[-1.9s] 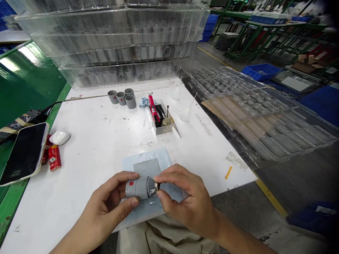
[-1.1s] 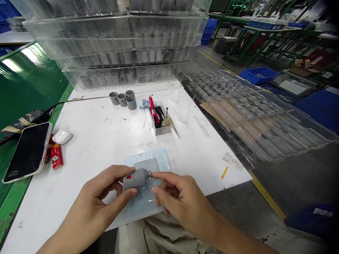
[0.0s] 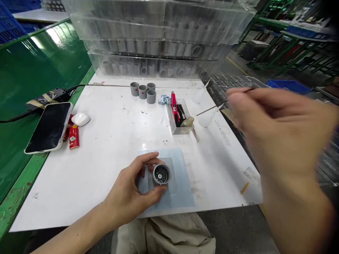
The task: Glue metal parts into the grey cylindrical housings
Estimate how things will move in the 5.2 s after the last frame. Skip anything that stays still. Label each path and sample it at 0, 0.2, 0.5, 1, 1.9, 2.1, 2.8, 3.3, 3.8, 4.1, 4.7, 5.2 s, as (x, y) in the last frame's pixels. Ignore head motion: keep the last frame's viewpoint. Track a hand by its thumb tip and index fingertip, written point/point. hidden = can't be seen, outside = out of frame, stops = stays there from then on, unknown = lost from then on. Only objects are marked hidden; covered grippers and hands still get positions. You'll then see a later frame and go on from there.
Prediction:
grey cylindrical housing with red mark: (161, 174) (159, 172) (159, 170) (160, 172) (164, 183) (165, 184) (166, 185) (167, 182) (157, 177) (146, 181) outside hidden
round metal insert: (161, 175) (158, 173) (159, 171) (160, 172) hidden hidden hidden hidden hidden (155, 181) outside hidden
thin dark applicator rod: (200, 141) (201, 151) (172, 161) (188, 158) (188, 174) (187, 178) (191, 177) (216, 107) (192, 113) stops
left hand: (158, 184)/(157, 156) (157, 181)/(155, 153) (157, 181)/(153, 152) (156, 182)/(153, 154) (153, 191)/(162, 164) (154, 192)/(163, 162) (154, 192)/(163, 159) (152, 187)/(162, 159) (148, 182)/(161, 156) (130, 181)/(159, 162) outside (91, 129)/(90, 136)

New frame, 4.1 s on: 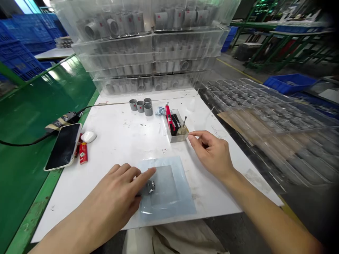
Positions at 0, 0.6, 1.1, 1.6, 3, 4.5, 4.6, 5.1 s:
grey cylindrical housing with red mark: (144, 188) outside outside hidden hidden hidden hidden hidden
round metal insert: (151, 187) outside outside hidden hidden hidden hidden hidden
grey cylindrical housing with red mark: (148, 110) (148, 110) (148, 110) (145, 109) (136, 173) (136, 181) stops
white squeeze glue bottle: (204, 121) (204, 121) (204, 121) (204, 121) (180, 151) (170, 158) stops
left hand: (132, 190)/(157, 170) outside (97, 146)/(97, 151) (149, 112)/(146, 110) (137, 174)/(137, 163) (130, 170)/(140, 173) stops

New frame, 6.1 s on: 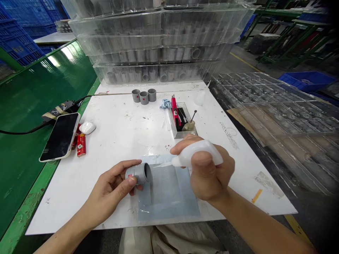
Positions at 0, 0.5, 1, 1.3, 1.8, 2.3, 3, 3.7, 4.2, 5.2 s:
grey cylindrical housing with red mark: (138, 174) (146, 201) (145, 201) (144, 201) (144, 200) (149, 198) (148, 200) (147, 200) (147, 199) (149, 201)
white squeeze glue bottle: (199, 154) (231, 220) (220, 215) (217, 213) (217, 214) (219, 206) (217, 201) (217, 200) (215, 202) (217, 199)
left hand: (136, 172)/(140, 163) (147, 190)/(151, 192) (145, 189)/(150, 193) (143, 188)/(148, 191) (143, 188)/(148, 191) (152, 203)/(150, 185) (151, 205)/(149, 187) (145, 207)/(147, 186) (145, 208)/(150, 186) (144, 211)/(151, 191)
right hand: (198, 150)/(174, 158) (254, 224)/(207, 207) (225, 213)/(195, 202) (221, 212)/(192, 201) (217, 212)/(192, 207) (226, 197)/(194, 195) (226, 193)/(194, 192) (227, 192)/(194, 191) (219, 191)/(192, 195) (227, 190)/(194, 192)

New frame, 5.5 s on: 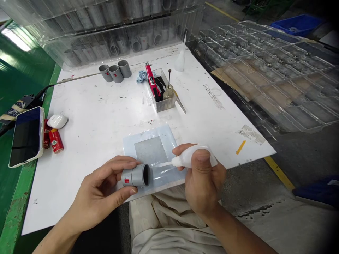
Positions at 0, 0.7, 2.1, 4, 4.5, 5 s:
white squeeze glue bottle: (196, 157) (195, 154) (187, 158) (191, 86) stops
left hand: (134, 185)/(135, 167) (133, 185)/(137, 165) (134, 185)/(129, 180) unknown
right hand: (201, 145)/(176, 157) (203, 140)/(175, 155) (190, 144)/(169, 161) (276, 64)/(282, 63) (292, 62)/(297, 59) (210, 132)/(204, 127)

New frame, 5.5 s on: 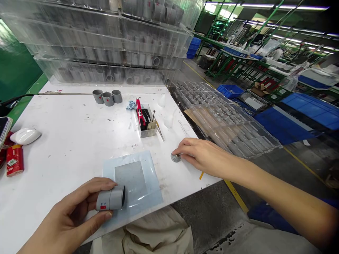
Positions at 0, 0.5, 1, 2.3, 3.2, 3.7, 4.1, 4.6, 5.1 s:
thin dark applicator rod: (153, 116) (153, 116) (153, 116) (153, 116) (153, 116) (153, 116) (153, 116) (170, 121) (126, 170)
grey cylindrical housing with red mark: (111, 199) (110, 196) (110, 193) (109, 193) (108, 190) (122, 187) (125, 189) (124, 182) (125, 182)
round metal insert: (176, 157) (176, 156) (175, 157) (125, 190) (124, 186) (124, 189) (126, 189) (124, 185) (125, 184)
left hand: (108, 206)/(109, 186) (105, 198)/(108, 182) (107, 194)/(111, 180) (107, 204)/(111, 182) (109, 198)/(108, 178) (123, 196)/(137, 175) (123, 196)/(122, 170) (123, 194)/(116, 165) (122, 194)/(117, 164)
right hand: (183, 154)/(174, 155) (180, 154)/(174, 154) (180, 156)/(173, 156) (131, 193)/(126, 186) (132, 190)/(127, 187) (137, 190)/(129, 190) (157, 120)/(157, 115) (168, 119)/(165, 118) (130, 168)/(120, 171)

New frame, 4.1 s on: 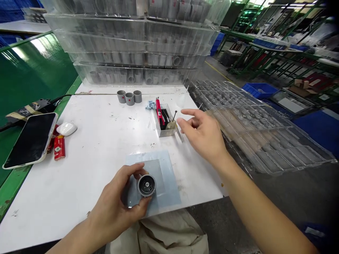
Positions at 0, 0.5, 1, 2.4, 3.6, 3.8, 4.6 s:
thin dark applicator rod: (174, 116) (198, 122) (149, 166) (176, 176) (192, 116) (185, 109) (173, 116)
grey cylindrical housing with red mark: (146, 185) (145, 178) (145, 178) (152, 192) (154, 193) (154, 193) (134, 185)
left hand: (143, 191)/(144, 166) (143, 189)/(138, 161) (142, 189)/(139, 160) (142, 199)/(147, 169) (140, 199)/(147, 170) (141, 197)/(147, 169) (128, 189)/(143, 161)
right hand: (179, 121)/(178, 116) (196, 119)/(194, 118) (153, 165)/(146, 167) (185, 171)/(180, 170) (202, 111)/(201, 116) (190, 104)/(189, 108) (176, 140)/(171, 140)

